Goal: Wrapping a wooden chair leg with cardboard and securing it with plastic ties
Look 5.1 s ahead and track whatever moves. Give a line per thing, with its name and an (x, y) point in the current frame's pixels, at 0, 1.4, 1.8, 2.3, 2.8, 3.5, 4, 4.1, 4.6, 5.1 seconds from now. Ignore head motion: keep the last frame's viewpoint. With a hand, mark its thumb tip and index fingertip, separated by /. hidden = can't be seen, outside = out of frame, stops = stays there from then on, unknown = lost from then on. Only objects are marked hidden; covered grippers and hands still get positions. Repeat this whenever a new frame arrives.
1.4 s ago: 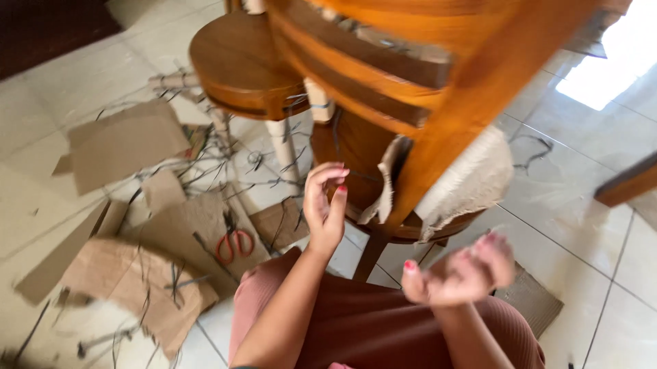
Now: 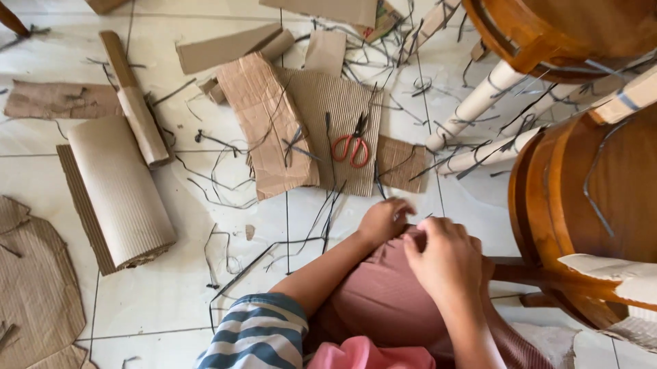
long black plastic tie: (328, 215) (328, 215) (328, 215) (328, 215) (331, 225) (407, 187) (420, 179) (421, 180) (442, 183) (641, 256)
flat corrugated cardboard sheet: (331, 128) (331, 128) (333, 125) (333, 137) (351, 148) stops
left hand: (400, 219)/(411, 212) (350, 206)/(349, 205) (359, 195)/(350, 196) (341, 213)/(337, 209) (338, 227)/(337, 221) (392, 199)/(404, 181) (337, 262)/(333, 234) (339, 239)/(338, 223) (417, 177)/(430, 165) (599, 204)/(611, 215)
right hand: (410, 238)/(424, 235) (408, 240)/(417, 248) (404, 243)/(407, 246) (401, 235)/(404, 238) (407, 229)/(410, 233) (404, 198)/(404, 193) (433, 199)/(438, 189) (435, 196)/(441, 182) (467, 196)/(460, 183) (656, 316)/outside

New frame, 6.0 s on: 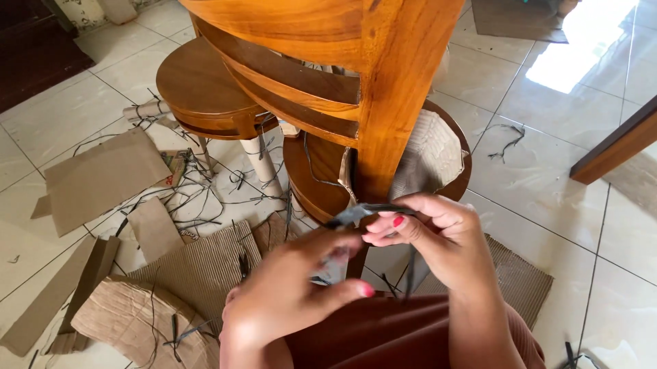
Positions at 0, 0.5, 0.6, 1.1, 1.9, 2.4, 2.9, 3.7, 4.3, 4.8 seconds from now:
long black plastic tie: (370, 210) (398, 181) (430, 174) (361, 206) (393, 195) (388, 222) (383, 218) (370, 182) (266, 175) (271, 196)
left hand: (367, 293)/(358, 242) (243, 161)/(250, 164) (261, 173)/(261, 185) (361, 247)/(362, 196) (297, 239)/(329, 213) (356, 247)/(374, 233) (379, 236)/(376, 245) (342, 197)/(345, 200) (288, 175)/(296, 188) (297, 187)/(311, 198)
right hand: (394, 224)/(383, 216) (470, 184)/(462, 186) (517, 167)/(498, 165) (380, 220)/(373, 215) (453, 201)/(437, 214) (367, 231)/(366, 234) (404, 202)/(402, 215) (401, 206)/(416, 158) (340, 226)/(334, 225) (329, 231)/(329, 236)

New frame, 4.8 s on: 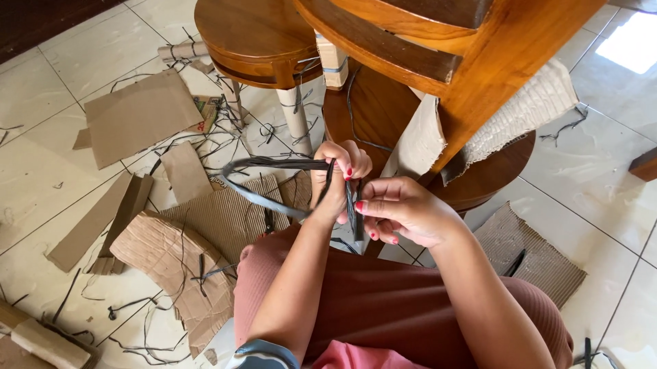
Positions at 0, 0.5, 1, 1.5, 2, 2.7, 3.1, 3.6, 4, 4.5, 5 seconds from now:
red-handled scissors: (269, 220) (269, 220) (269, 220) (269, 220) (269, 220) (277, 245) (236, 251) (248, 241) (437, 242) (328, 281) (336, 270)
long black plastic tie: (303, 164) (313, 142) (346, 196) (218, 203) (286, 296) (276, 306) (280, 296) (282, 124) (267, 195) (282, 183) (311, 172)
left hand: (334, 156)/(347, 170) (315, 125)/(329, 140) (313, 126)/(327, 139) (192, 186)/(218, 217) (284, 252)/(280, 253) (306, 263)/(295, 266) (266, 250)/(265, 255) (312, 252)/(311, 249) (290, 196)/(323, 178) (221, 192)/(329, 154) (289, 198)/(367, 189)
right hand: (362, 207)/(362, 212) (359, 215)/(355, 197) (387, 237)/(384, 236) (371, 240)/(364, 216) (346, 244)/(345, 232) (338, 229)/(339, 224) (339, 227)/(345, 225) (334, 241)/(328, 222) (382, 222)/(389, 207) (355, 259)/(347, 266) (371, 242)/(354, 257)

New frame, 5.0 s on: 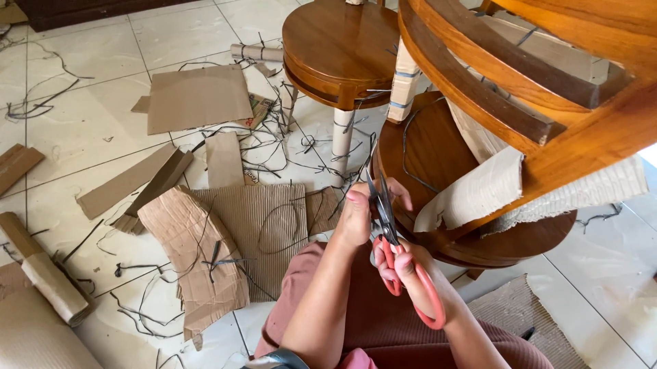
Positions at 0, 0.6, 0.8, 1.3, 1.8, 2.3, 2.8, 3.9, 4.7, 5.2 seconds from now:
red-handled scissors: (395, 251) (401, 255) (406, 245) (406, 250) (409, 250) (401, 249) (402, 255) (404, 253) (381, 226) (331, 233)
long black plastic tie: (368, 179) (370, 165) (369, 172) (370, 164) (368, 160) (376, 161) (373, 157) (375, 158) (294, 191) (208, 202)
left hand: (350, 193)/(406, 209) (357, 172)/(389, 199) (375, 179)/(410, 200) (378, 168)/(392, 201) (399, 165)/(410, 202) (388, 165)/(393, 198) (381, 161)/(390, 196) (382, 160)/(394, 195) (199, 183)/(233, 195) (137, 219)/(163, 217)
right hand: (403, 252)/(376, 266) (401, 251)/(398, 281) (436, 262)/(382, 266) (411, 274)/(385, 267) (391, 264)/(392, 260) (397, 265)/(394, 267) (383, 287)/(397, 261) (400, 275)/(393, 265) (375, 237)/(382, 224) (327, 247)/(331, 245)

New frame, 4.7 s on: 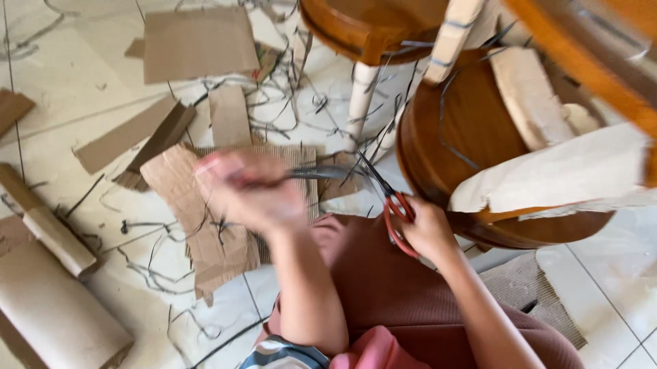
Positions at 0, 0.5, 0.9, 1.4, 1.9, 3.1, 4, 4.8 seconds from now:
red-handled scissors: (394, 208) (338, 210) (304, 206) stops
long black plastic tie: (306, 173) (206, 183) (207, 175) (331, 177) (425, 214) (644, 185) (518, 192) (512, 187)
pale cardboard wrapping strip: (560, 179) (560, 179) (560, 179) (560, 179) (560, 179) (600, 206) (575, 221) (616, 213)
left hand: (195, 161)/(235, 177) (122, 205)/(154, 201) (101, 216)/(142, 221) (250, 134)/(287, 159) (338, 133)/(368, 166) (545, 217)/(540, 187) (522, 213)/(531, 193) (531, 190)/(533, 175)
right hand: (388, 220)/(395, 206) (333, 224)/(337, 222) (324, 215)/(320, 196) (382, 222)/(379, 214) (467, 252)/(461, 246) (631, 214)/(650, 204) (583, 220)/(634, 217) (649, 268)/outside

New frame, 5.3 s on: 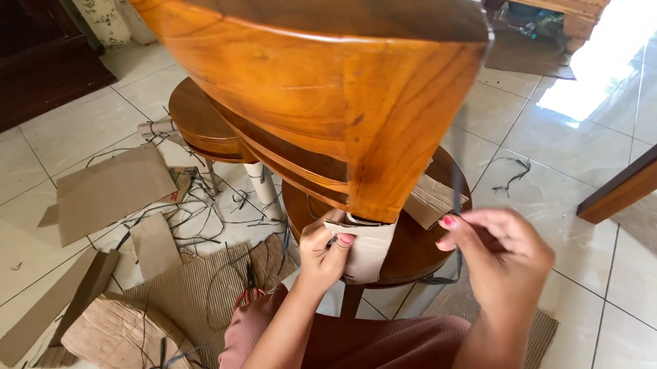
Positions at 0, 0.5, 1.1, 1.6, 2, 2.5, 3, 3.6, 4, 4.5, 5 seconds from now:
long black plastic tie: (456, 205) (315, 214) (311, 224) (322, 239) (345, 293) (340, 259) (369, 254) (332, 253) (337, 244) (355, 235) (353, 266)
pale cardboard wrapping strip: (366, 248) (358, 243) (358, 241) (344, 248) (355, 249) stops
left hand: (355, 233)/(353, 240) (351, 220)/(341, 216) (352, 221)/(343, 209) (340, 219)/(339, 209) (359, 256)/(364, 254) (358, 238)/(367, 233) (369, 244)/(375, 244) (376, 251)/(371, 242) (347, 249)/(325, 198) (377, 262)/(361, 248) (366, 263)/(358, 266)
right hand: (450, 225)/(464, 214) (402, 201)/(389, 218) (403, 223)/(402, 210) (386, 255)/(347, 210) (367, 248)/(353, 225) (378, 250)/(388, 251) (354, 291)/(353, 275) (374, 259)/(379, 260) (380, 248)/(373, 239) (385, 255)/(375, 252) (385, 254)/(376, 252)

